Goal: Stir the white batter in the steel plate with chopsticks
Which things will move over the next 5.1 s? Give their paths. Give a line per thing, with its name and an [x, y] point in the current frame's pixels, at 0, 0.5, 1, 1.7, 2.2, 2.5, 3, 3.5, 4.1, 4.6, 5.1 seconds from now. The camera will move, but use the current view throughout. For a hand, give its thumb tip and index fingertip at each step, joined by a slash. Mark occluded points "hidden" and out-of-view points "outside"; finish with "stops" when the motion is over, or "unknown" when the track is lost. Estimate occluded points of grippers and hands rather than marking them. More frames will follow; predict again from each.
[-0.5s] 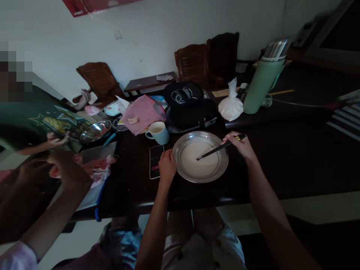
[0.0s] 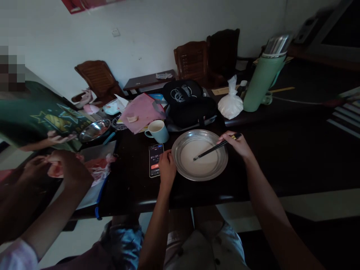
left hand: [169, 155]/[173, 152] [174, 167]/[175, 164] [174, 168]/[174, 165] [173, 166]/[175, 166] [170, 157]/[173, 160] [171, 152]/[171, 156] [170, 154]/[171, 158] [170, 160]/[173, 167] [173, 168]/[176, 175] stops

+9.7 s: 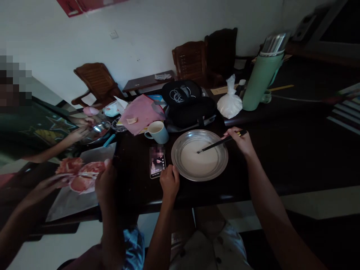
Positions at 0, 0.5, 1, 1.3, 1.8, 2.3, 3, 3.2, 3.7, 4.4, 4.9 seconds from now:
pair of black chopsticks: [222, 142] [223, 143] [223, 144] [219, 142] [221, 140] [223, 141] [215, 145] [222, 141] [224, 141] [217, 147] [216, 147]
right hand: [227, 130]/[224, 135] [227, 130]/[224, 136] [227, 131]/[223, 137] [225, 132]/[222, 137] [227, 131]/[224, 135] [229, 129]/[225, 135] [221, 136]/[219, 141] [228, 130]/[225, 134] [229, 129]/[226, 134] [222, 135]/[219, 141] [222, 135]/[219, 141]

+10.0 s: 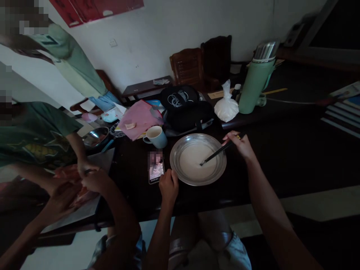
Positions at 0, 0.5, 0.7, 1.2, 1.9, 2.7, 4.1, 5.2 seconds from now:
pair of black chopsticks: [223, 149] [220, 150] [216, 147] [216, 148] [222, 148] [221, 144] [222, 147] [215, 150]
left hand: [172, 172]/[175, 179] [172, 172]/[175, 179] [172, 172]/[174, 179] [172, 172]/[174, 180] [171, 151]/[177, 151] unknown
right hand: [227, 134]/[223, 140] [224, 136]/[221, 142] [222, 137]/[218, 142] [222, 137]/[218, 140] [226, 134]/[222, 139] [226, 134]/[223, 138] [226, 135]/[222, 140] [220, 139]/[217, 144]

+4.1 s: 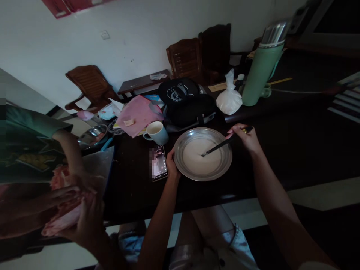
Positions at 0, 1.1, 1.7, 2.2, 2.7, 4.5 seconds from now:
pair of black chopsticks: [227, 141] [219, 144] [222, 139] [224, 140] [225, 143] [224, 144]

